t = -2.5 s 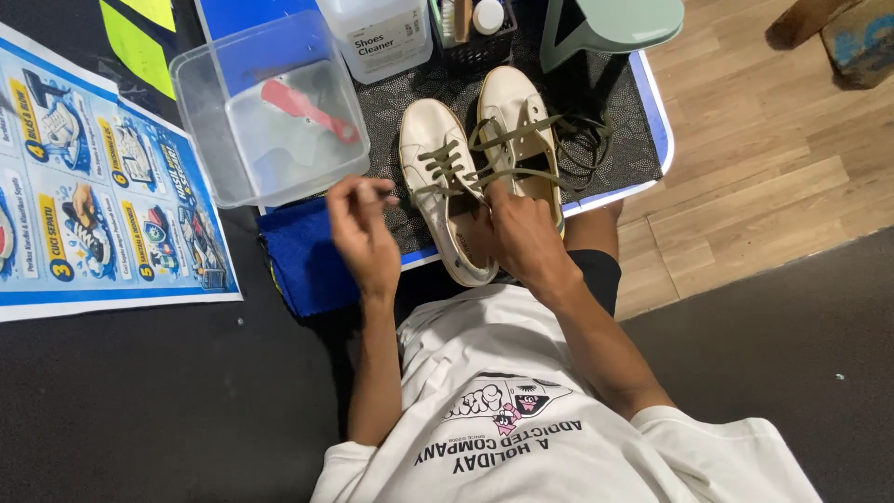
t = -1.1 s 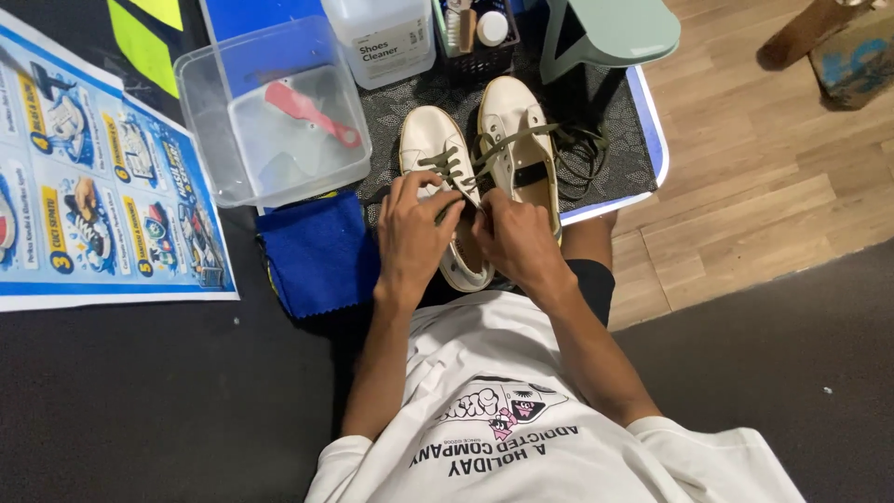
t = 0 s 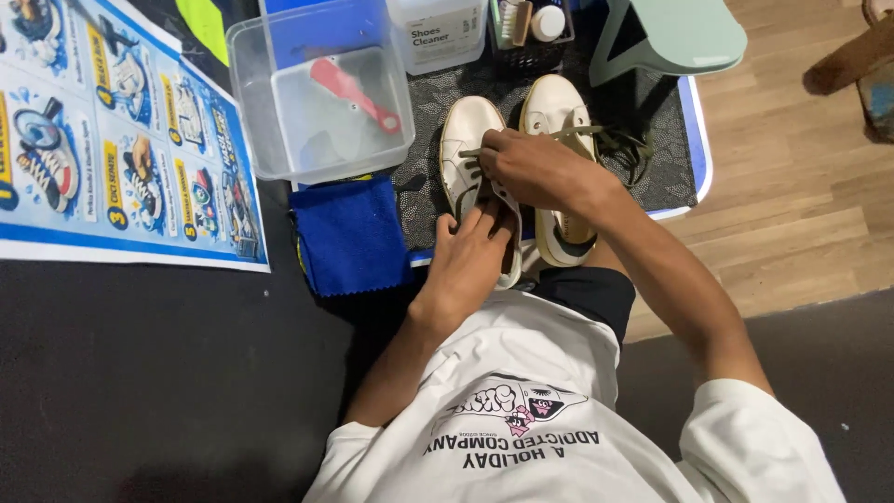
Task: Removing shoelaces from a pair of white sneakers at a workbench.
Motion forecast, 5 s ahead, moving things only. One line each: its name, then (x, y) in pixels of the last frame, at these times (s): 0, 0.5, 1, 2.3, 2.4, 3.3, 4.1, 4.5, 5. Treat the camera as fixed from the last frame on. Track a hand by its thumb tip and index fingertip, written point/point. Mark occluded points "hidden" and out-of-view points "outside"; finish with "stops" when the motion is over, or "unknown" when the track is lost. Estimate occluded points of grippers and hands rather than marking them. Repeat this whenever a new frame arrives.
white sneaker: (475, 182) (480, 186) (472, 186) (483, 184) (484, 186) (492, 194) (483, 201) stops
olive green shoelace: (472, 161) (479, 165) (477, 162) (533, 153) (514, 160) (494, 162) (480, 169) (479, 170) (467, 176)
left hand: (495, 244)/(507, 235) (495, 245)/(509, 234) (490, 246)/(504, 228) (494, 231)/(508, 206) (494, 212)/(505, 194) (495, 190)/(497, 171) (481, 186)/(481, 185) (456, 183)/(453, 167) (373, 207)/(373, 214)
right hand: (503, 171)/(494, 167) (494, 188)/(494, 177) (495, 178)/(477, 141) (682, 74)/(669, 76) (609, 110)/(618, 86) (513, 197)/(507, 180) (514, 199)/(507, 185) (517, 194)/(508, 175) (518, 194)/(510, 174)

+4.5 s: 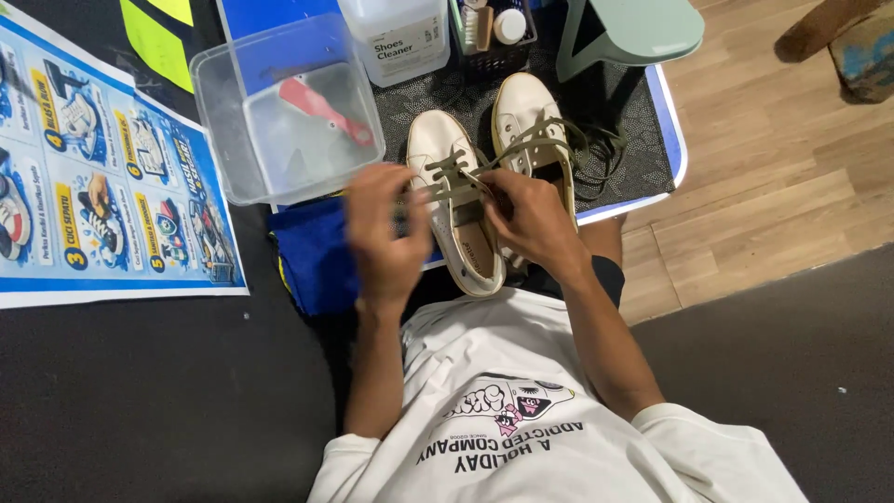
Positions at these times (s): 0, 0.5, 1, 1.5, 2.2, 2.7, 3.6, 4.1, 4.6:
olive green shoelace: (447, 175) (434, 182) (429, 181) (439, 167) (441, 164) (444, 158) (431, 162) (452, 157) (437, 162)
left hand: (422, 191)/(417, 175) (337, 223)/(340, 230) (466, 342)/(471, 322) (469, 248)/(476, 243) (424, 204)/(420, 214) (429, 203)/(426, 220) (429, 210)/(431, 224) (430, 202)/(427, 219) (431, 200)/(428, 220)
right hand: (488, 194)/(477, 176) (489, 194)/(480, 174) (463, 177)/(453, 169) (454, 179)/(453, 165) (467, 181)/(457, 168) (467, 117)/(458, 103) (443, 177)/(445, 167) (519, 106)/(515, 65) (454, 163)/(455, 150)

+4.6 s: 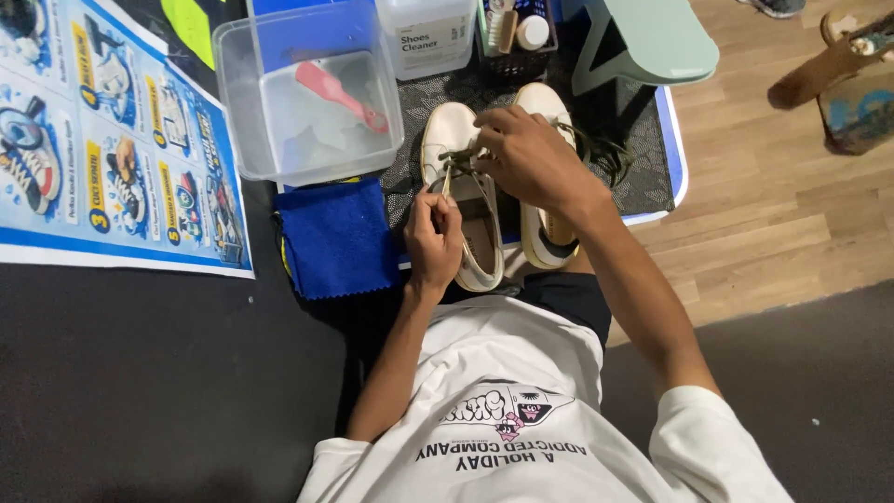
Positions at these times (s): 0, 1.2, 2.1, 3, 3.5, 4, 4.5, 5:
white sneaker: (462, 194) (469, 197) (478, 196) (476, 201) (478, 207) stops
olive green shoelace: (460, 161) (481, 155) (478, 168) (475, 162) (471, 173) (455, 185) (473, 172) (458, 184)
left hand: (450, 198)/(446, 217) (465, 172)/(457, 165) (392, 242)/(391, 239) (469, 174)/(463, 183) (465, 198)/(457, 173) (349, 197)/(368, 188) (472, 200)/(470, 201) (358, 225)/(373, 258)
right hand: (477, 164)/(479, 152) (527, 127)/(532, 95) (507, 193)/(499, 175) (508, 191)/(496, 175) (505, 206)/(489, 189) (495, 217)/(485, 197) (497, 210)/(490, 193) (502, 210)/(494, 196)

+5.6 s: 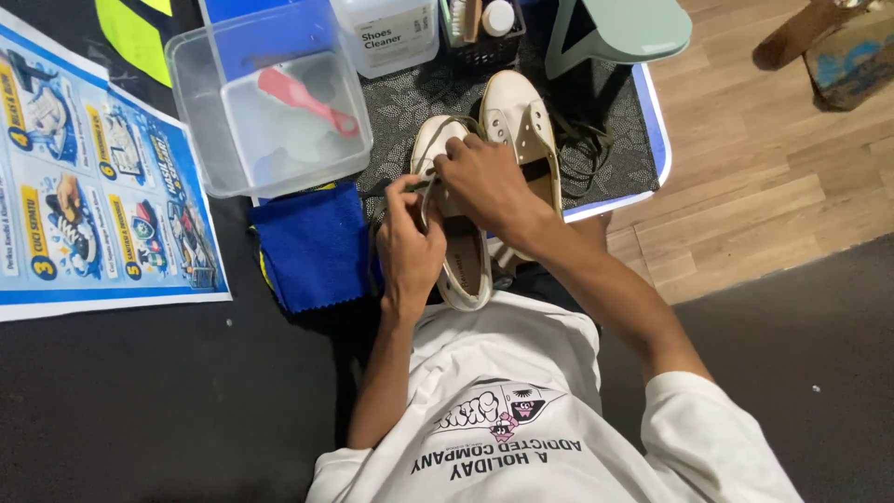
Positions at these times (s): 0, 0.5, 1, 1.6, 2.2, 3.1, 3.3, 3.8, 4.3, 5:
white sneaker: (453, 212) (448, 203) (449, 203) (441, 203) (441, 203) (431, 201) (433, 201) (438, 200) (445, 199) (445, 197)
olive green shoelace: (427, 175) (436, 160) (464, 147) (500, 140) (451, 163) (437, 154) (436, 154) (433, 157) (448, 145) (454, 153)
left hand: (428, 205)/(415, 181) (422, 205)/(407, 181) (427, 207)/(411, 179) (416, 208)/(406, 184) (417, 205)/(400, 178) (409, 178)/(406, 166) (414, 171)/(412, 165) (381, 167)/(403, 170) (450, 173)/(439, 179) (457, 181)/(447, 161)
right hand: (452, 179)/(445, 168) (447, 169)/(443, 152) (528, 107)/(525, 85) (697, 33)/(708, 49) (489, 157)/(486, 153) (457, 209)/(450, 184) (461, 209)/(450, 182) (473, 203)/(465, 174) (472, 205)/(464, 176) (480, 223)/(467, 179)

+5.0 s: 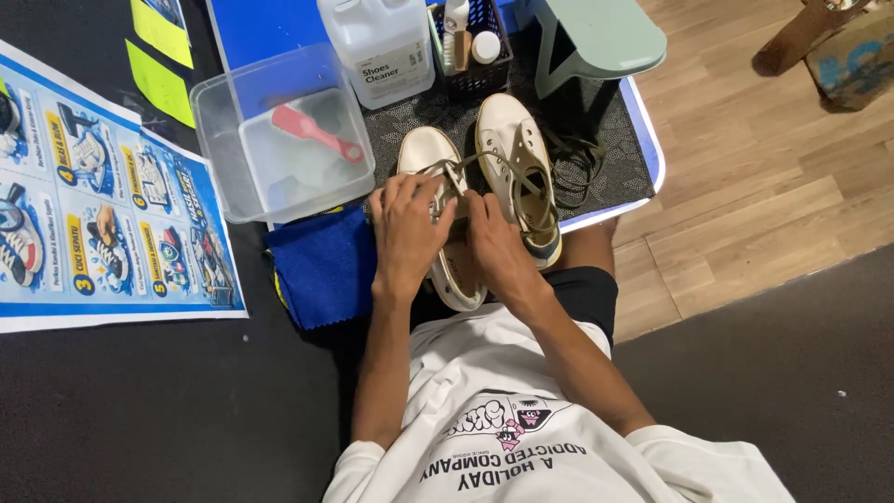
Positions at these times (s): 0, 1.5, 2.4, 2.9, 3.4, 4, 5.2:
white sneaker: (444, 214) (445, 225) (439, 226) (433, 234) (436, 230) (430, 232) (437, 223)
olive green shoelace: (450, 172) (450, 187) (442, 194) (433, 193) (435, 194) (435, 197) (430, 187)
left hand: (454, 197)/(444, 180) (405, 173)/(400, 169) (416, 221)/(420, 219) (426, 218)/(405, 202) (391, 218)/(404, 195) (435, 220)/(433, 217) (388, 217)/(393, 223)
right hand: (480, 237)/(465, 196) (486, 240)/(467, 210) (483, 231)/(466, 212) (466, 239)/(450, 219) (475, 231)/(460, 212) (464, 240)/(449, 219) (481, 231)/(468, 208)

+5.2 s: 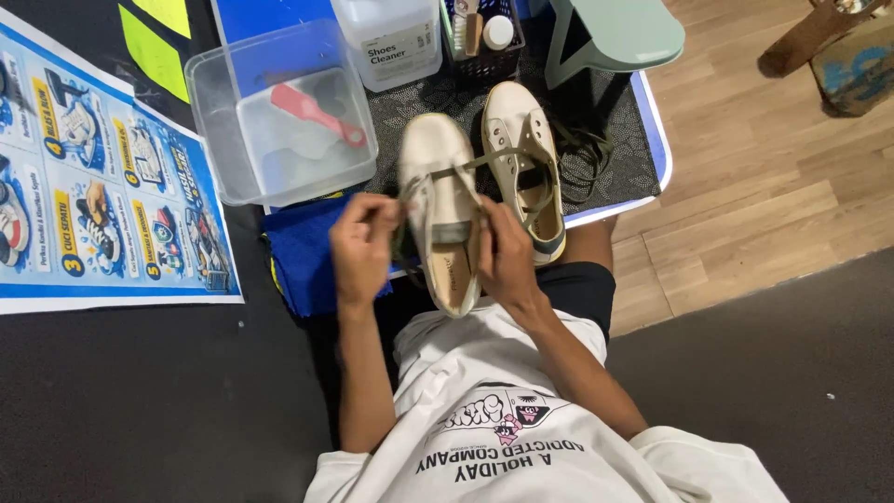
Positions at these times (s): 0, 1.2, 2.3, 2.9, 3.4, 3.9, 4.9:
olive green shoelace: (436, 175) (497, 156) (541, 268) (456, 210) (453, 359) (545, 264) (494, 226)
left hand: (391, 204)/(397, 210) (474, 250)/(473, 227) (447, 236)/(461, 202) (452, 231)/(441, 180) (457, 236)/(466, 209) (440, 224)/(439, 203) (411, 213)/(384, 163)
right hand: (486, 222)/(474, 198) (440, 217)/(443, 204) (690, 383)/(716, 337) (469, 244)/(478, 243) (484, 479)/(508, 465) (598, 275)/(568, 291) (499, 247)/(513, 243)

